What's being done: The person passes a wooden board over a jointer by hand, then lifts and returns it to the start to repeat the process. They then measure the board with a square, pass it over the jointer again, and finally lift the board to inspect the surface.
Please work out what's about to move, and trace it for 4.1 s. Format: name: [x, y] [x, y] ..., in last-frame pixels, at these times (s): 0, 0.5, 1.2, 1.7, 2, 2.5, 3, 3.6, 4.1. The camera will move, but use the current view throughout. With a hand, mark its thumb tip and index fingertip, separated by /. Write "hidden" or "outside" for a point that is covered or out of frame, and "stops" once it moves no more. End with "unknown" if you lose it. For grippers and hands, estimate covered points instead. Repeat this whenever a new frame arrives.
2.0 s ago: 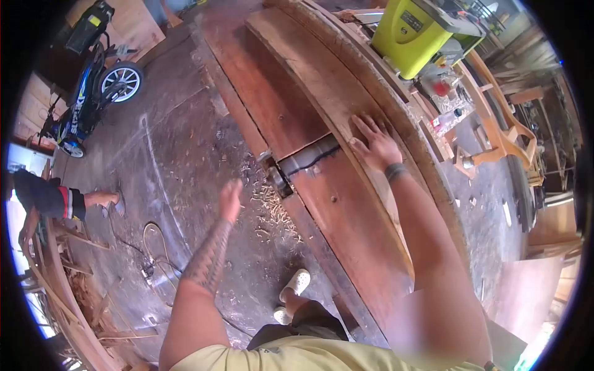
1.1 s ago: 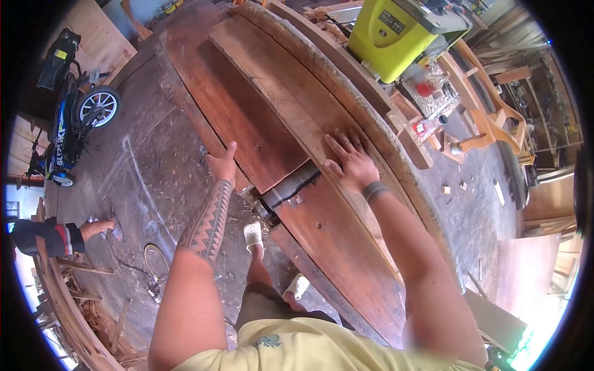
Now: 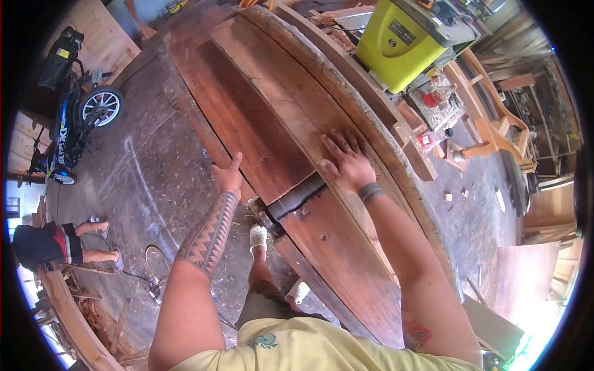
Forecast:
long wooden board: [313, 116] [305, 108] [296, 94] [290, 92] [286, 90] [287, 93] [285, 95] stops

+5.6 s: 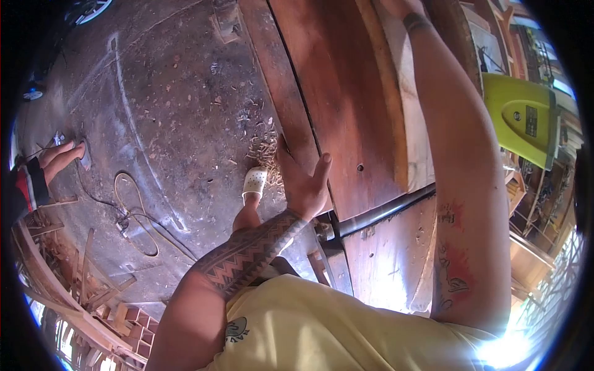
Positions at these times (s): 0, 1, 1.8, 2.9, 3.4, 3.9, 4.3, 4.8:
long wooden board: [397, 56] outside [343, 80] [319, 67] [323, 119] [303, 270] [284, 332] [324, 367]
left hand: [326, 156]/[282, 132] [240, 224]/[233, 209] [346, 306]/[305, 260] [228, 284]/[228, 258] [234, 299]/[234, 283] [252, 222]/[269, 239] [278, 270]/[300, 286] [338, 333]/[342, 332]
right hand: outside [223, 180]/[238, 125] [305, 231]/[353, 194] [292, 269]/[342, 251] [293, 305]/[319, 286] outside/[303, 369] outside outside

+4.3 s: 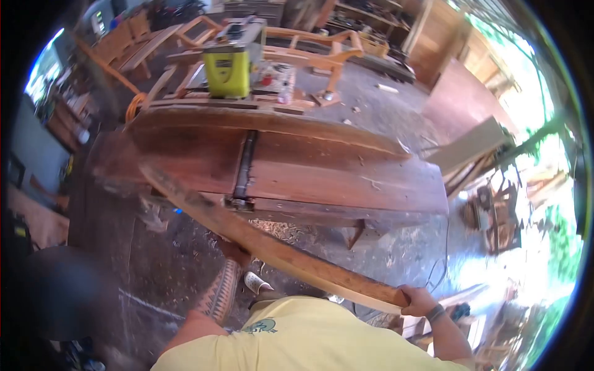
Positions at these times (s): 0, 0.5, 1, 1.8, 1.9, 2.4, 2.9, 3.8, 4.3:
long wooden board: [265, 249] [355, 242] [375, 185] [398, 187] [402, 183] [412, 185] [400, 203] [420, 195] [406, 190]
left hand: [222, 227]/[237, 222] [314, 217]/[325, 216] [371, 187]/[372, 187] [381, 199]/[390, 198] [383, 193]/[393, 198] [402, 178]/[392, 185] [384, 206]/[381, 212] [398, 181]/[381, 181] [392, 172]/[377, 171]
right hand: [401, 313]/[401, 291] [445, 290]/[449, 274] [453, 255]/[453, 240] [471, 197]/[461, 185] [469, 191]/[460, 179] [458, 197]/[453, 186] [447, 216]/[444, 205] [452, 209]/[444, 198] [448, 200]/[441, 192]

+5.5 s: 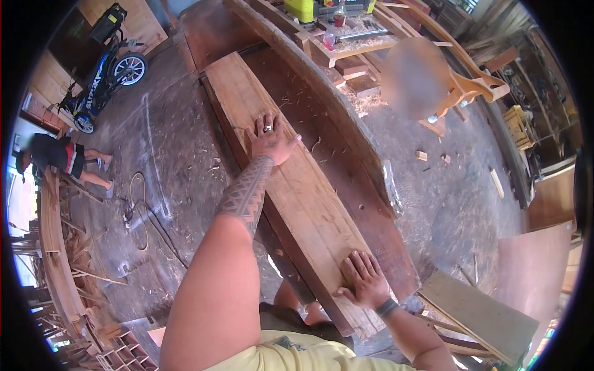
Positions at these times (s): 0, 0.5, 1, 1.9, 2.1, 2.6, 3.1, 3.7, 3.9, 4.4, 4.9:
long wooden board: [292, 190] [287, 182] [292, 182] [281, 166] [279, 162] [270, 150] [261, 139] [253, 131] [253, 125] [249, 121] [246, 114]
right hand: [340, 291]/[349, 260] [334, 284]/[342, 253] [331, 277]/[338, 246] unknown

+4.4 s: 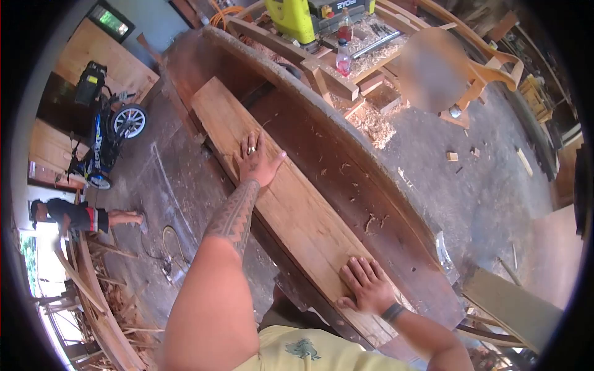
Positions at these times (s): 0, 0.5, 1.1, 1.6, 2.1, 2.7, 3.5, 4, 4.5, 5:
long wooden board: [283, 206] [276, 196] [270, 186] [265, 178] [260, 172] [253, 159] [241, 142] [239, 135] [234, 126] [224, 119]
right hand: [341, 299]/[345, 267] [337, 294]/[342, 262] [328, 285]/[334, 253] [320, 273]/[325, 242] [312, 263]/[317, 231] [302, 249]/[302, 219] [261, 196]/[262, 170] [251, 181]/[251, 157] [243, 176]/[242, 151] [236, 171]/[237, 146]

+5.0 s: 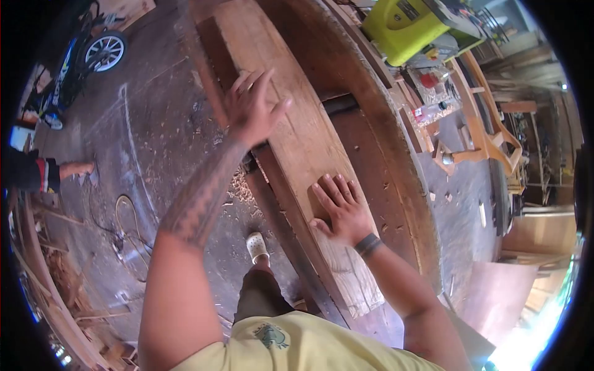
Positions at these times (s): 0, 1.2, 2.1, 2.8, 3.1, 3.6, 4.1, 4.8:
long wooden board: [302, 134] hidden [307, 163] [301, 150] [298, 145] [284, 123] [276, 105] [267, 72]
left hand: [285, 103]/[267, 69] [294, 213]/[266, 206] [296, 217]/[265, 208] [297, 219]/[265, 211] [296, 218]/[263, 212] [299, 224]/[266, 214] [286, 231]/[271, 214] [232, 86]/[209, 101]

